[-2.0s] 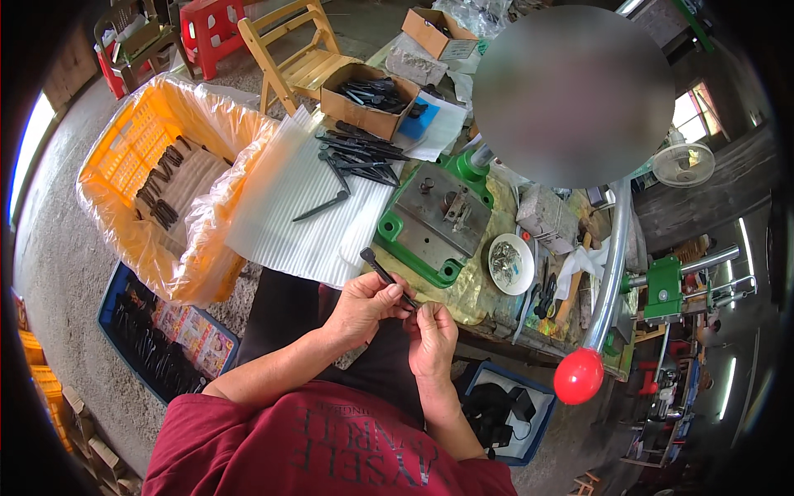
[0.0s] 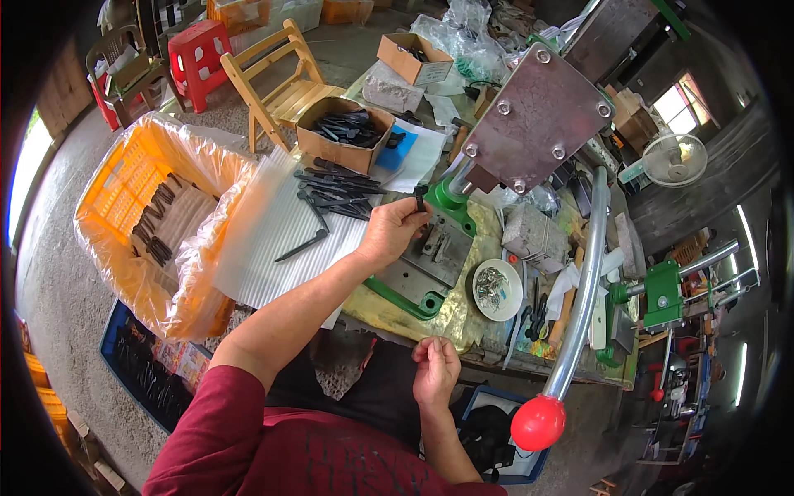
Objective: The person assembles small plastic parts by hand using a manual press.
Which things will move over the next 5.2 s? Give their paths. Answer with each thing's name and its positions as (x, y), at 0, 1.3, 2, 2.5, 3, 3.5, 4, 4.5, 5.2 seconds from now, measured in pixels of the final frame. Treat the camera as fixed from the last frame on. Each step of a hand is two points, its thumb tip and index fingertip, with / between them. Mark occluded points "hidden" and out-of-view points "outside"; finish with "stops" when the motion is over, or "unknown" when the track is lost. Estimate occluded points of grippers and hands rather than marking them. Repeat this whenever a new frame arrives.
black plastic clip: (422, 207) (447, 212) (451, 213) (447, 212) (392, 199) (336, 202) (295, 235) stops
steel press lever with red ball knob: (586, 298) (595, 285) (545, 265) (579, 273) (587, 284) stops
left hand: (426, 215)/(429, 212) (442, 225)/(440, 217) (441, 224)/(441, 215) (441, 223)/(438, 216) (409, 205)/(415, 209) (357, 214)/(361, 215) (297, 245)/(292, 238) (318, 217)/(308, 219) (313, 204)/(308, 211)
right hand: (437, 341)/(427, 341) (551, 478)/(545, 431) (455, 375)/(470, 378) (469, 411)/(485, 405) (566, 438)/(583, 405) (456, 361)/(448, 355) (447, 359)/(439, 356) (440, 351)/(433, 349) (436, 354)/(430, 352)

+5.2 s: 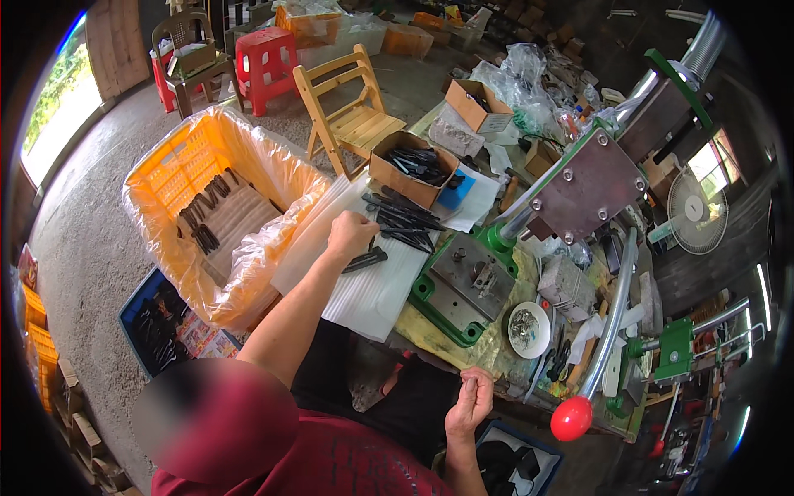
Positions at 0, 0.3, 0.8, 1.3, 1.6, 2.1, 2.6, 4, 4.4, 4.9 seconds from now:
black plastic clip: (372, 237) (402, 256) (442, 330) (431, 325) (430, 331) (426, 333) (431, 332) (430, 324) (430, 315) (470, 250)
left hand: (376, 228)/(369, 233) (403, 254)/(406, 260) (447, 345)/(453, 334) (435, 334)/(438, 339) (434, 342)/(435, 346) (431, 345)/(433, 347) (438, 340)/(440, 345) (440, 333)/(447, 335) (438, 320)/(446, 321) (473, 258)/(474, 258)
right hand: (472, 378)/(466, 376) (458, 372)/(453, 367) (452, 357)/(438, 355) (523, 353)/(523, 351) (531, 334)/(534, 334) (530, 335)/(533, 335) (520, 339)/(524, 333) (455, 353)/(468, 346) (462, 348)/(470, 341) (470, 360)/(468, 355)

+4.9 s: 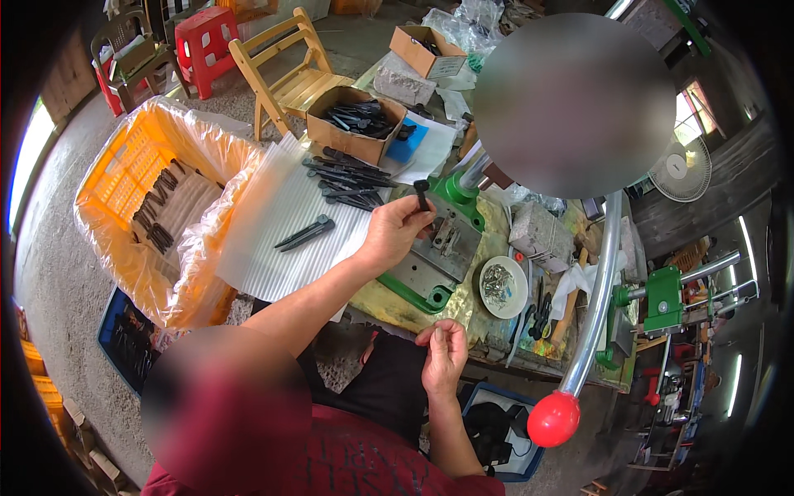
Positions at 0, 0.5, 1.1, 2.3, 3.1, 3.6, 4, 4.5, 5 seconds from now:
black plastic clip: (424, 206) (434, 201) (448, 202) (461, 207) (464, 209) (461, 204) (448, 190) (378, 200) (307, 207)
steel press lever with red ball knob: (602, 298) (602, 298) (602, 298) (614, 272) (563, 261) (605, 270) (610, 286) (603, 277) (603, 277)
left hand: (429, 214)/(431, 214) (435, 207)/(436, 205) (444, 214)/(444, 206) (455, 220)/(453, 210) (454, 218)/(453, 208) (450, 215)/(450, 206) (449, 205)/(446, 206) (390, 201)/(397, 206) (307, 217)/(304, 210)
right hand: (439, 328)/(438, 323) (443, 332)/(443, 326) (447, 335)/(444, 330) (524, 482)/(538, 420) (456, 338)/(468, 344) (495, 427)/(516, 408) (576, 474)/(580, 420) (484, 368)/(473, 360) (465, 357)/(455, 353)

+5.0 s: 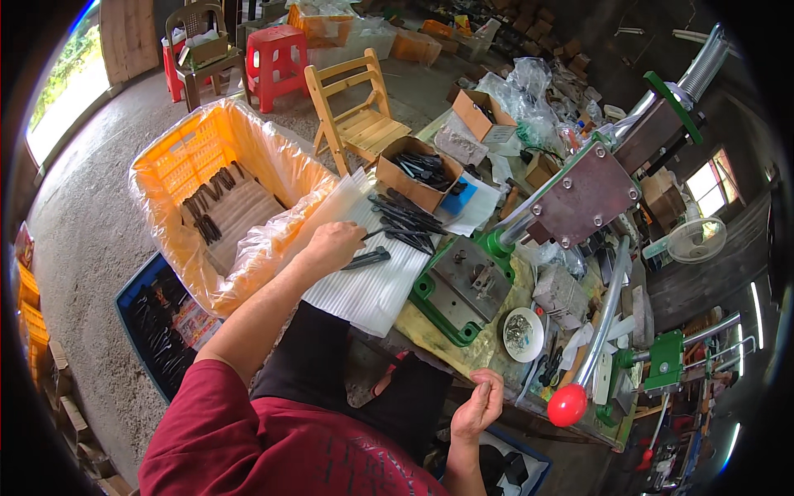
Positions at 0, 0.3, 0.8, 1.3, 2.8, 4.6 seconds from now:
black plastic clip: (368, 236) (363, 249) hidden hidden (360, 250) (360, 250)
black plastic clip: hidden hidden hidden (401, 232) (416, 330) (415, 338)
left hand: (365, 245)/(362, 238) (356, 255)/(352, 249) (395, 234)/(398, 227) (391, 240)/(392, 237) (426, 340)/(428, 342) (424, 346)/(425, 351)
right hand: (487, 383)/(477, 380) (483, 379)/(474, 377) (472, 377)/(464, 375) (464, 375)/(456, 373) (528, 350)/(530, 349) (527, 343)/(532, 336)

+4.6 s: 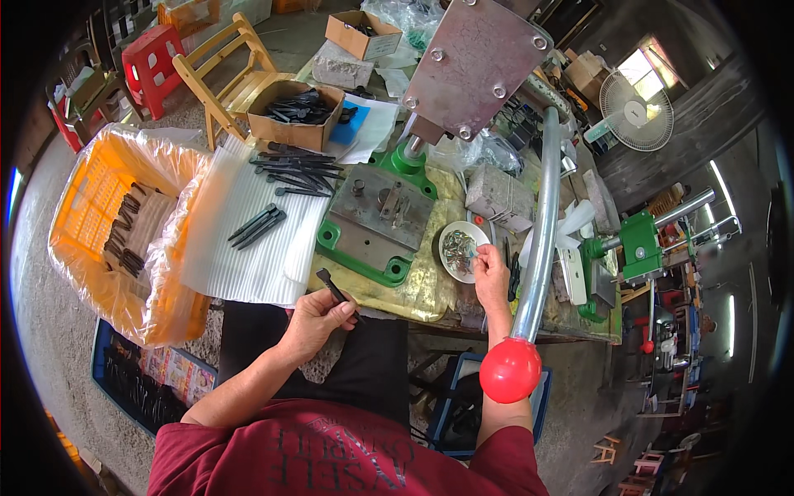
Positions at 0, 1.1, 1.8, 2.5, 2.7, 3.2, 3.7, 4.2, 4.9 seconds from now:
black plastic clip: (340, 296) (339, 301) (338, 303) (339, 305) (340, 306) (339, 306) (341, 307) (346, 293) (341, 279)
left hand: (352, 303)/(357, 306) (352, 309)/(358, 309) (350, 311)/(355, 314) (352, 314)/(357, 317) (353, 314)/(357, 317) (353, 314)/(357, 318) (354, 315)/(358, 319) (358, 299)/(363, 303) (350, 285)/(358, 282)
right hand: (477, 259)/(480, 250) (483, 253)/(484, 251) (489, 256)/(489, 254) (480, 269)/(480, 265) (486, 265)/(487, 264) (480, 267)/(482, 267) (485, 264)/(486, 262) (457, 266)/(467, 256) (382, 302)/(396, 290)

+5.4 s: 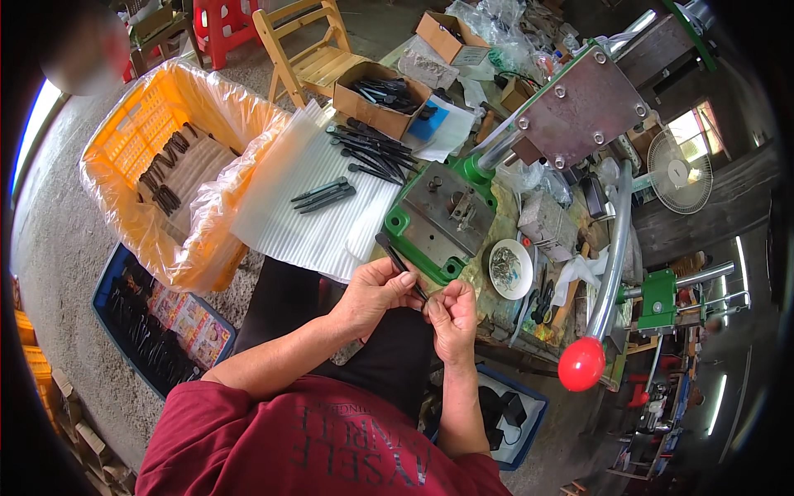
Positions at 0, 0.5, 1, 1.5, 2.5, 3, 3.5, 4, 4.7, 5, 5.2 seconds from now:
black plastic clip: (402, 267) (401, 269) (401, 267) (412, 220) (451, 175) (469, 183) (472, 184) (479, 184) (478, 184) (473, 183) (470, 172)
steel press lever with red ball knob: (617, 254) (617, 254) (617, 254) (617, 254) (617, 254) (617, 254) (638, 222) (642, 223) (572, 229) (616, 229) (640, 227)
left hand: (411, 273)/(420, 273) (411, 274)/(418, 276) (414, 275)/(421, 274) (425, 229)/(428, 231) (453, 183)/(453, 184) (465, 192)/(465, 184) (468, 196)/(468, 185) (471, 195)/(471, 185) (468, 192)/(469, 183) (464, 191)/(466, 181) (466, 186)/(464, 179)
right hand: (432, 301)/(445, 289) (431, 302)/(444, 292) (435, 294)/(447, 286) (451, 296)/(455, 289) (454, 313)/(457, 307) (491, 317)/(490, 313) (570, 419)/(571, 368) (584, 394)/(578, 362) (469, 298)/(485, 309) (521, 360)/(533, 353) (583, 408)/(568, 356)

